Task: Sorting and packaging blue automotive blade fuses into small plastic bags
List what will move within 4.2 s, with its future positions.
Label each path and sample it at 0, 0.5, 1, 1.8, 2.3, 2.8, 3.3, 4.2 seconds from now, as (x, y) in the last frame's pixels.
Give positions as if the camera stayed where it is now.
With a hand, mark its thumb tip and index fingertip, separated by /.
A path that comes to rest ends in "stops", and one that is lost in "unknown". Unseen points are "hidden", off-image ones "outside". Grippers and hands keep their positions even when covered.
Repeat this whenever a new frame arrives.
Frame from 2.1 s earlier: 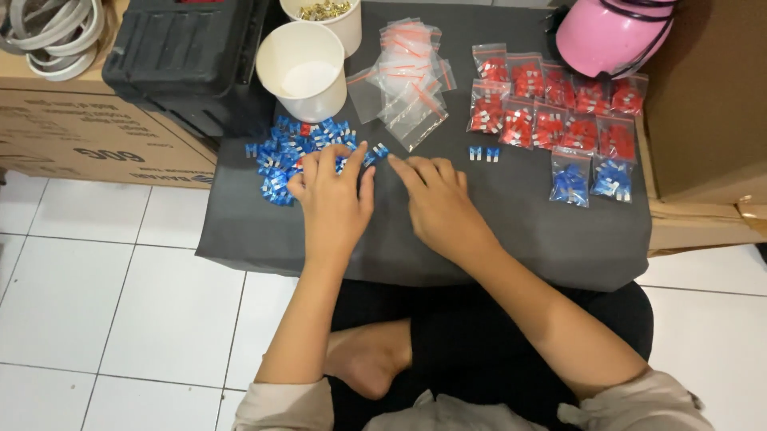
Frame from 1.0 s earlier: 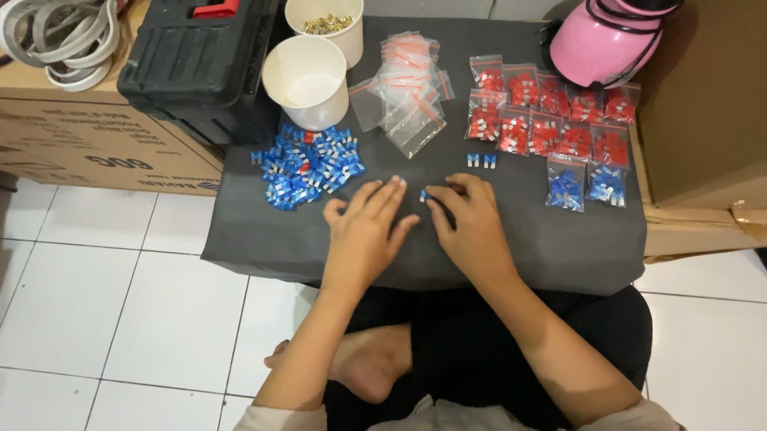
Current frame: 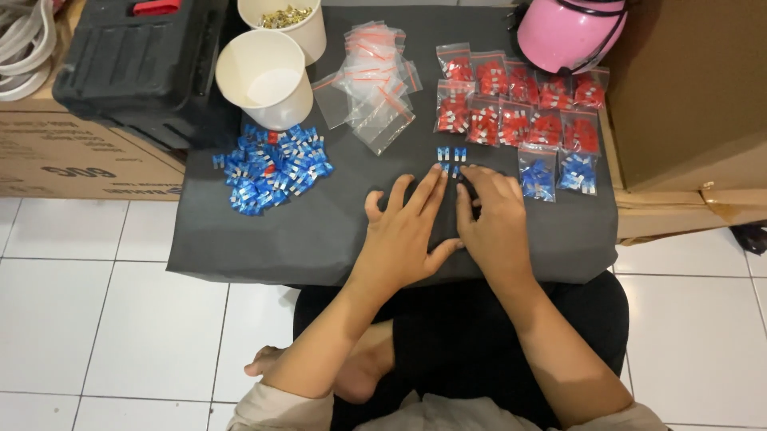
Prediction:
left hand: (462, 244)/(444, 178) (445, 263)/(422, 193) (312, 186)/(303, 169) (361, 200)/(357, 203) (439, 219)/(439, 194) (440, 224)/(443, 194) (438, 223)/(444, 189) (437, 218)/(430, 167)
right hand: (463, 187)/(461, 174) (442, 204)/(422, 188) (368, 203)/(327, 169) (391, 207)/(385, 203) (463, 199)/(453, 197) (465, 198)/(456, 191) (466, 198)/(455, 187) (449, 197)/(451, 158)

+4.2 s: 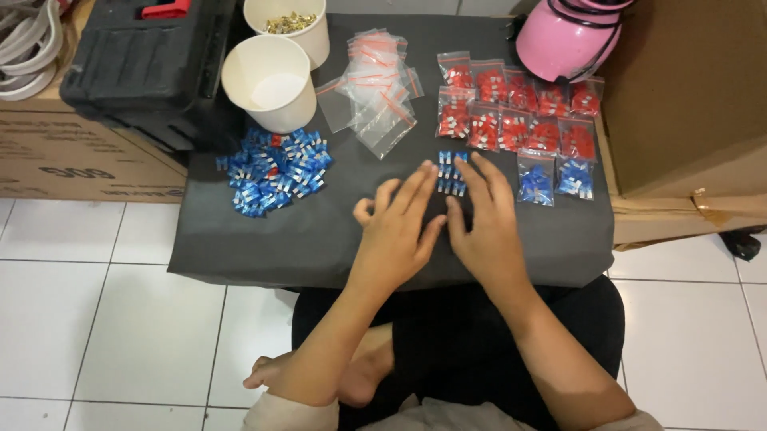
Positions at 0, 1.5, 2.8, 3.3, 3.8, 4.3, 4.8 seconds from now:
blue blade fuse: hidden (371, 206) (445, 197) stops
left hand: (441, 220)/(435, 169) (392, 250)/(381, 210) (451, 247)/(451, 204) (451, 246)/(450, 202) (452, 246)/(446, 202) (422, 206)/(440, 173) (412, 208)/(441, 198)
right hand: (453, 198)/(457, 160) (406, 239)/(401, 234) (463, 207)/(464, 199) (462, 207)/(464, 198) (465, 208)/(468, 193) (483, 185)/(467, 176) (480, 192)/(467, 199)

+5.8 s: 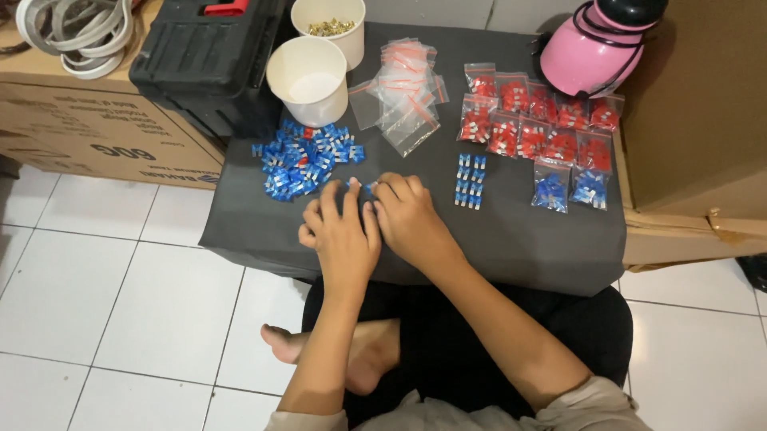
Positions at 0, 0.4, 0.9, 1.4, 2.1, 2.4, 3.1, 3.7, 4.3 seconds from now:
blue blade fuse: (349, 186) (396, 198) (461, 214) (459, 212) stops
blue blade fuse: (372, 189) (414, 200) (473, 216) stops
small clear zip bag: (410, 127) (410, 127) (410, 127) (410, 127) (413, 119) (436, 85) (447, 74) (447, 85) (449, 84)
left hand: (367, 206)/(355, 185) (411, 241)/(413, 219) (458, 243)/(466, 214) (456, 244)/(461, 211) (414, 202)/(395, 168) (453, 90)/(450, 77) (456, 75)/(447, 67) (465, 101)/(461, 77) (460, 94)/(460, 71)
right hand: (379, 204)/(372, 191) (419, 233)/(414, 227) (475, 223)/(479, 216) (476, 220)/(480, 212) (425, 132)/(440, 117) (450, 106)/(461, 93) (465, 63)/(468, 56) (466, 83)/(463, 77) (471, 90)/(462, 85)

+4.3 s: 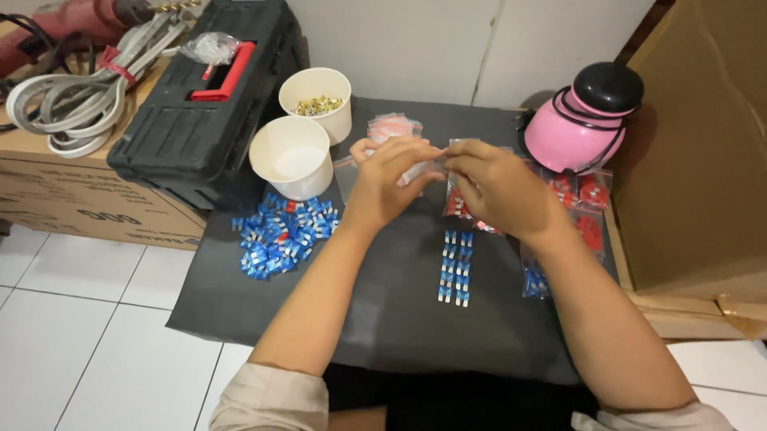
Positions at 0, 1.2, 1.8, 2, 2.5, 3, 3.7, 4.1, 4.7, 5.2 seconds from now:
blue blade fuse: (451, 237) (451, 237) (451, 237) (448, 236) (436, 212) (422, 182) hidden hidden hidden hidden
small clear zip bag: (431, 168) (404, 149) (406, 152) (408, 152) (427, 165) (419, 161) (418, 156) (417, 156) (431, 178) (433, 180)
left hand: (444, 175)/(442, 155) (421, 155)/(412, 117) (413, 147)/(417, 122) (412, 145)/(419, 120) (434, 162)/(439, 140) (423, 154)/(425, 128) (426, 153)/(425, 124) (415, 148)/(426, 125) (444, 174)/(452, 156) (446, 179)/(450, 156)
right hand: (454, 172)/(445, 167) (453, 232)/(449, 226) (448, 235)/(439, 231) (451, 234)/(444, 228) (452, 150)/(443, 154) (427, 190)/(444, 188) (468, 227)/(464, 222) (466, 237)/(463, 226) (445, 161)/(442, 161) (443, 165)/(439, 167)

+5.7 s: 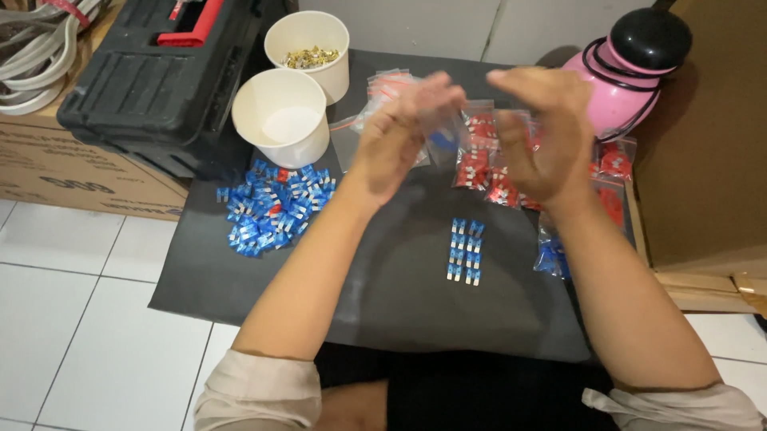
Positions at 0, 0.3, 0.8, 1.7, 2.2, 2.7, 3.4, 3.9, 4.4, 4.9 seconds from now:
blue blade fuse: (459, 226) (459, 226) (456, 226) (461, 121) hidden hidden hidden hidden hidden hidden
blue blade fuse: (476, 229) (476, 229) (476, 229) (476, 229) (476, 229) (476, 225) (471, 114) (462, 128) hidden hidden
small clear zip bag: (441, 125) (418, 107) (428, 116) (447, 140) (439, 133) (437, 127) (447, 136) (447, 144) (441, 134) (441, 137)
left hand: (414, 107)/(446, 81) (382, 87)/(415, 59) (388, 92)/(423, 64) (446, 133)/(462, 112) (437, 123)/(455, 104) (430, 111)/(442, 82) (450, 131)/(462, 106) (452, 139)/(461, 111) (443, 127)/(453, 101) (445, 128)/(454, 102)
right hand: (506, 114)/(497, 81) (470, 143)/(473, 133) (463, 226)/(449, 223) (476, 112)/(471, 115) (470, 151)/(469, 152) (486, 224)/(471, 222) (478, 108)/(477, 113) (481, 105)/(455, 110) (450, 186)/(448, 192) (455, 235)/(452, 228)

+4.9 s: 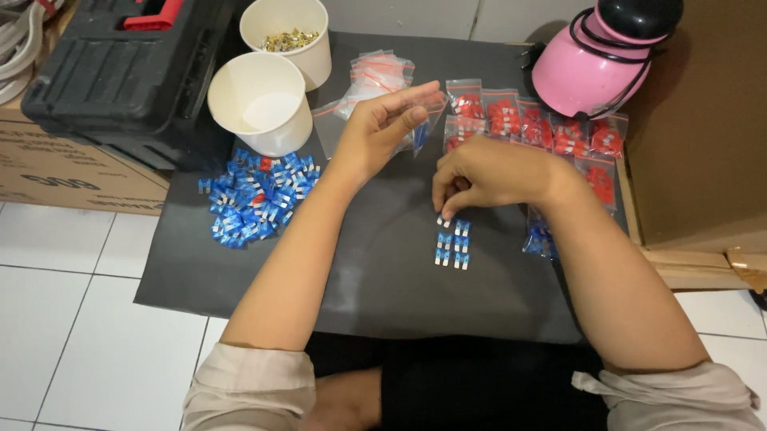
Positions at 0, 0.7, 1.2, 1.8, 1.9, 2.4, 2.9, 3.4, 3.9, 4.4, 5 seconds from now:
blue blade fuse: (445, 219) (449, 95) hidden hidden hidden hidden hidden hidden hidden hidden hidden
blue blade fuse: (463, 227) (463, 227) (463, 227) (453, 197) (444, 181) (444, 89) hidden hidden hidden hidden hidden
blue blade fuse: (445, 241) (445, 241) (445, 241) (445, 241) (445, 241) (445, 241) (445, 241) (445, 241) (434, 215) hidden hidden
right hand: (443, 221)/(440, 214) (458, 89)/(452, 94) (446, 199)/(438, 188) (462, 197)/(460, 196) (455, 178)/(449, 180) (468, 78)/(453, 88) (451, 92)/(442, 100) (434, 208)/(430, 199) (435, 212)/(426, 210) (431, 139)/(426, 148) (453, 90)/(438, 91)

